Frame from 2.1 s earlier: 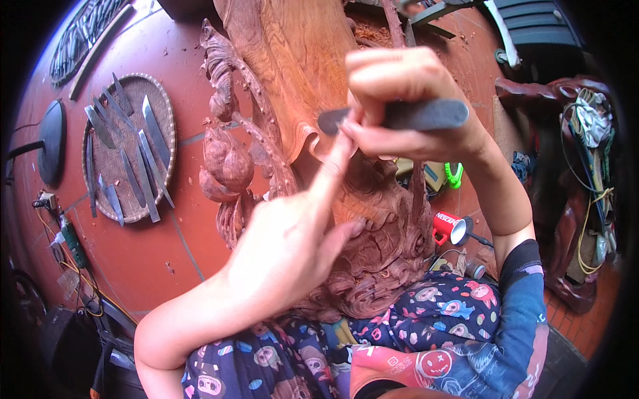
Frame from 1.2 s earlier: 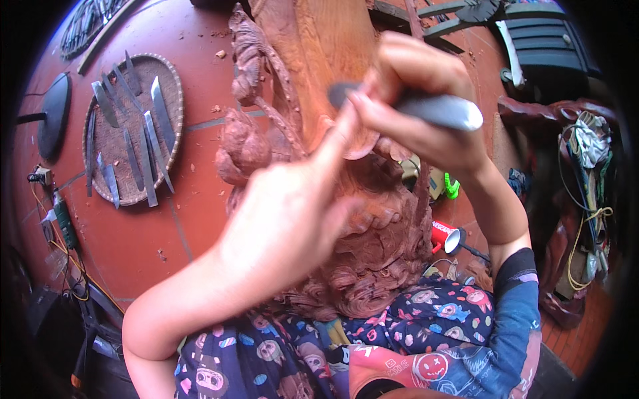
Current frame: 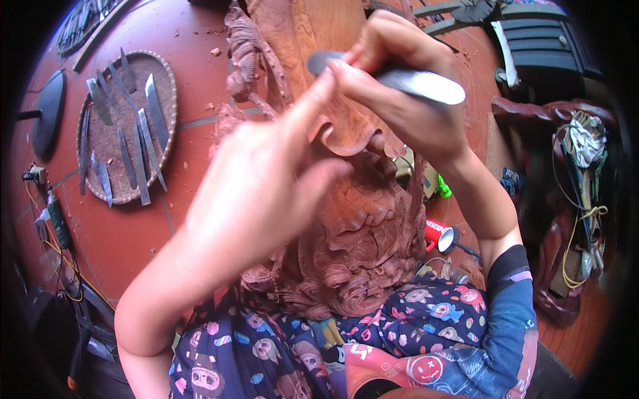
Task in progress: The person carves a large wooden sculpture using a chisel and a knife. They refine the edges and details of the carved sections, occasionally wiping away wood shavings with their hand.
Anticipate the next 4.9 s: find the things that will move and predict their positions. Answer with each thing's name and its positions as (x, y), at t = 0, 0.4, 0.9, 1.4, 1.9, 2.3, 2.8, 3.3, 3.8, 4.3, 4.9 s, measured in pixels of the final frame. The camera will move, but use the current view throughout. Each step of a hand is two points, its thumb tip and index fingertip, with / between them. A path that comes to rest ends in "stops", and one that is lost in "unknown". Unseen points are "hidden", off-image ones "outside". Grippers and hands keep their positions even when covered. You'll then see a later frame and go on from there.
flat steel scraper blade with rounded ends: (387, 79) (382, 99) (397, 98) (384, 107) (393, 71) (388, 104) (390, 80) (407, 117) (426, 144) (384, 127) (382, 138)
left hand: (337, 181)/(334, 86) (330, 179)/(333, 88) (334, 185)/(333, 89) (338, 187)/(338, 93) (327, 173)/(320, 82) (339, 195)/(330, 101) (341, 194)/(329, 93) (346, 215)/(342, 109) (345, 244)/(361, 133) (329, 229)/(316, 130) (318, 232)/(314, 131)
right hand: (342, 86)/(375, 87) (344, 90)/(379, 97) (344, 89)/(378, 87) (344, 98)/(378, 100) (335, 76)/(370, 79) (340, 100)/(378, 101) (342, 94)/(377, 96) (359, 113)/(393, 109) (397, 146)/(400, 131) (362, 129)/(373, 121) (363, 137)/(371, 132)

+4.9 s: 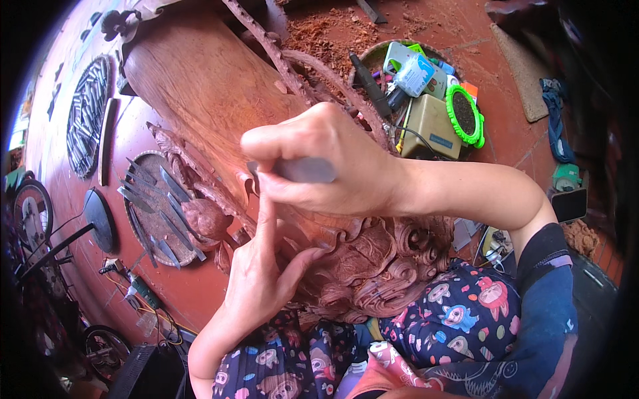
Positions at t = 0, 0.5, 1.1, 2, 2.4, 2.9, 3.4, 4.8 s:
flat steel scraper blade with rounded ends: (293, 169) (289, 178) (319, 180) (297, 165) (305, 170) (303, 162) (310, 156) (315, 146)
left hand: (310, 255)/(259, 177) (308, 254)/(260, 182) (307, 263)/(264, 197) (314, 255)/(273, 185) (314, 255)/(268, 180) (317, 251)/(273, 177) (324, 251)/(280, 172) (314, 243)/(270, 167)
right hand: (268, 183)/(276, 171) (269, 180)/(279, 174) (300, 186)/(299, 171) (273, 179)/(281, 171) (276, 181)/(281, 170) (271, 177)/(281, 163) (278, 167)/(285, 153) (273, 159)/(277, 148)

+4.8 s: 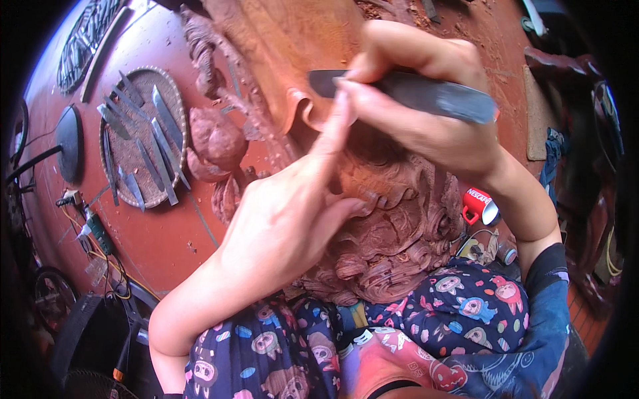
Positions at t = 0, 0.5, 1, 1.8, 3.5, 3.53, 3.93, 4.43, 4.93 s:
flat steel scraper blade with rounded ends: (403, 92) (383, 100) (370, 93) (418, 101) (406, 83) (400, 75) (417, 90) (408, 83) (388, 65)
left hand: (343, 203)/(332, 97) (331, 213)/(317, 117) (331, 211)/(317, 115) (351, 211)/(346, 105) (360, 221)/(337, 106) (361, 220)/(334, 105) (360, 218)/(341, 104) (361, 219)/(339, 104) (348, 196)/(321, 86)
right hand: (346, 88)/(357, 77) (344, 104)/(356, 89) (336, 97)/(351, 92) (374, 99)/(398, 89) (346, 93)/(390, 87) (341, 89)/(387, 82) (358, 97)/(390, 86) (347, 90)/(384, 79) (329, 72)/(372, 66)

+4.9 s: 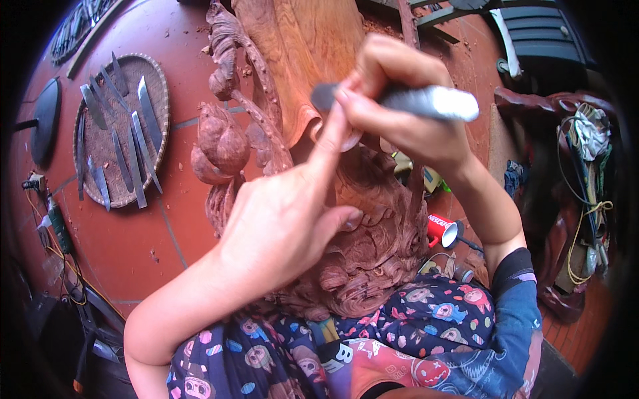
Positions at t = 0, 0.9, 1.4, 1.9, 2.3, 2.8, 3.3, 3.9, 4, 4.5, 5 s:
flat steel scraper blade with rounded ends: (395, 101) (388, 91) (389, 102) (404, 115) (391, 119) (393, 108) (402, 108) (404, 96) (413, 121) (415, 115) (405, 115)
left hand: (336, 212)/(331, 108) (341, 213)/(325, 105) (334, 222)/(323, 118) (333, 223)/(335, 121) (333, 227)/(328, 127) (339, 225)/(327, 125) (339, 227)/(329, 124) (342, 224)/(335, 112) (349, 233)/(355, 123) (338, 229)/(349, 124) (341, 236)/(344, 126)
right hand: (344, 98)/(382, 99) (336, 93)/(368, 90) (339, 114)/(371, 102) (358, 120)/(380, 107) (344, 118)/(379, 116) (343, 109)/(372, 107) (344, 107)/(385, 113) (340, 101)/(373, 99) (362, 121)/(398, 122) (361, 113)/(396, 116) (353, 119)/(393, 123)

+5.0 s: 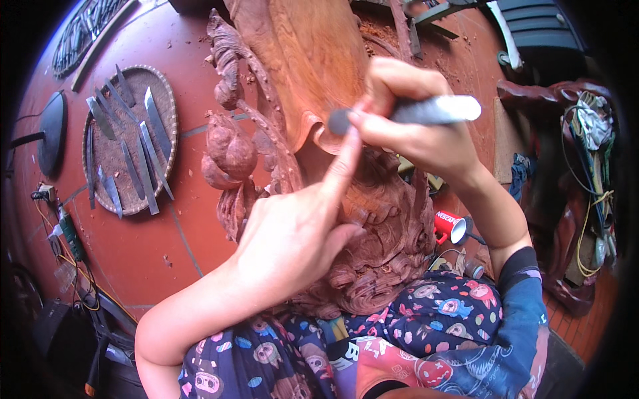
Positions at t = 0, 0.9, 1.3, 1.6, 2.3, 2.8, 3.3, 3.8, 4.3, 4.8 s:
flat steel scraper blade with rounded ends: (405, 115) (423, 157) (396, 146) (400, 146) (383, 121) (382, 130) (398, 143) (397, 141) (393, 137) (393, 146)
left hand: (350, 233)/(348, 128) (335, 261)/(332, 146) (331, 244)/(331, 149) (336, 242)/(336, 148) (332, 239)/(329, 141) (332, 239)/(326, 143) (331, 234)/(327, 149) (325, 229)/(317, 142) (341, 227)/(334, 134) (349, 237)/(348, 144)
right hand: (356, 121)/(395, 123) (405, 154)/(415, 144) (374, 147)/(386, 140) (378, 150)/(381, 138) (358, 133)/(379, 123) (346, 128)/(373, 130) (382, 145)/(386, 139) (378, 130)/(366, 132) (363, 130)/(356, 126) (366, 130)/(358, 133)

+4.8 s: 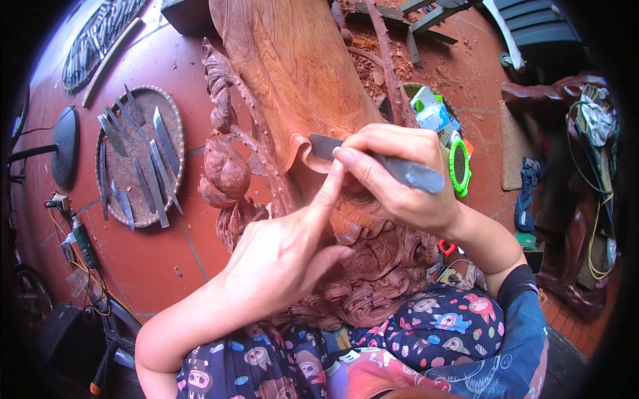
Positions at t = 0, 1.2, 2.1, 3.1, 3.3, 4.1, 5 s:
flat steel scraper blade with rounded ends: (379, 164) (389, 149) (377, 160) (447, 195) (409, 196) (390, 188) (401, 179)
left hand: (343, 254)/(336, 164) (315, 255)/(306, 164) (333, 261)/(335, 171) (392, 326)/(450, 274) (397, 303)/(445, 227) (382, 272)/(408, 171) (394, 281)/(406, 171)
right hand: (350, 150)/(345, 153) (353, 149)/(338, 152) (346, 157)/(336, 152) (412, 177)/(423, 178) (369, 167)/(375, 162) (343, 158)/(353, 144) (364, 156)/(359, 137)

